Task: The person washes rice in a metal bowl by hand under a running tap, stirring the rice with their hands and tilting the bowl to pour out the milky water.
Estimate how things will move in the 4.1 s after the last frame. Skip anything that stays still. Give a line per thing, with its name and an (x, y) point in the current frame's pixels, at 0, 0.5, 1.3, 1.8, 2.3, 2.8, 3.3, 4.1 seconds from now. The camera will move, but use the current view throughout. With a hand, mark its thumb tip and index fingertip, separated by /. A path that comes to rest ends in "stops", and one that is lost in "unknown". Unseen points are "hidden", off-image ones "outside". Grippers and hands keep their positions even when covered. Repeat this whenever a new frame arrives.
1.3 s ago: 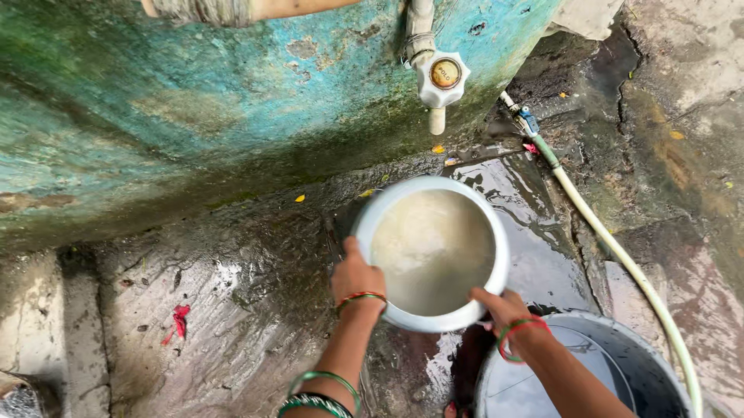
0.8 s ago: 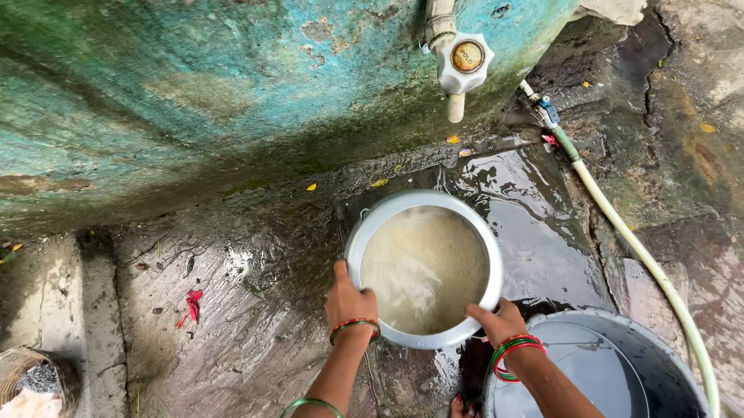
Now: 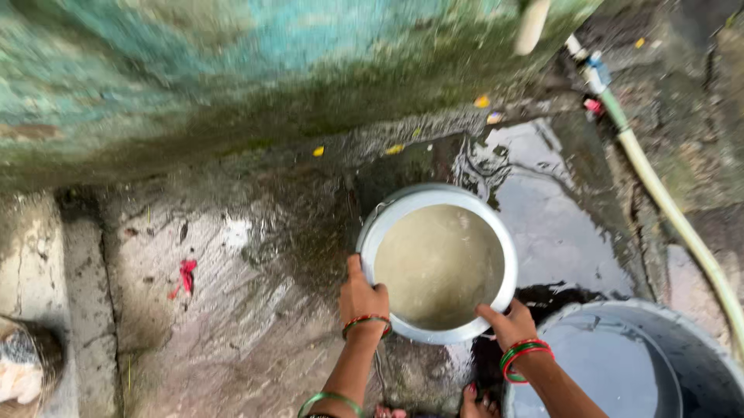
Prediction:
round metal pot of rice: (437, 265) (440, 257) (446, 252) stops
left hand: (375, 283)/(356, 254) (386, 282)/(368, 260) (428, 275)/(425, 261) (439, 283)/(422, 250) (450, 301)/(449, 288) (424, 254)/(403, 228) (418, 301)/(408, 293) (423, 239)/(415, 258)
right hand: (480, 307)/(488, 304) (475, 299)/(479, 300) (463, 275)/(468, 258) (456, 273)/(449, 269) (456, 263)/(453, 259) (465, 245)/(463, 248) (471, 245)/(450, 258) (484, 245)/(451, 254)

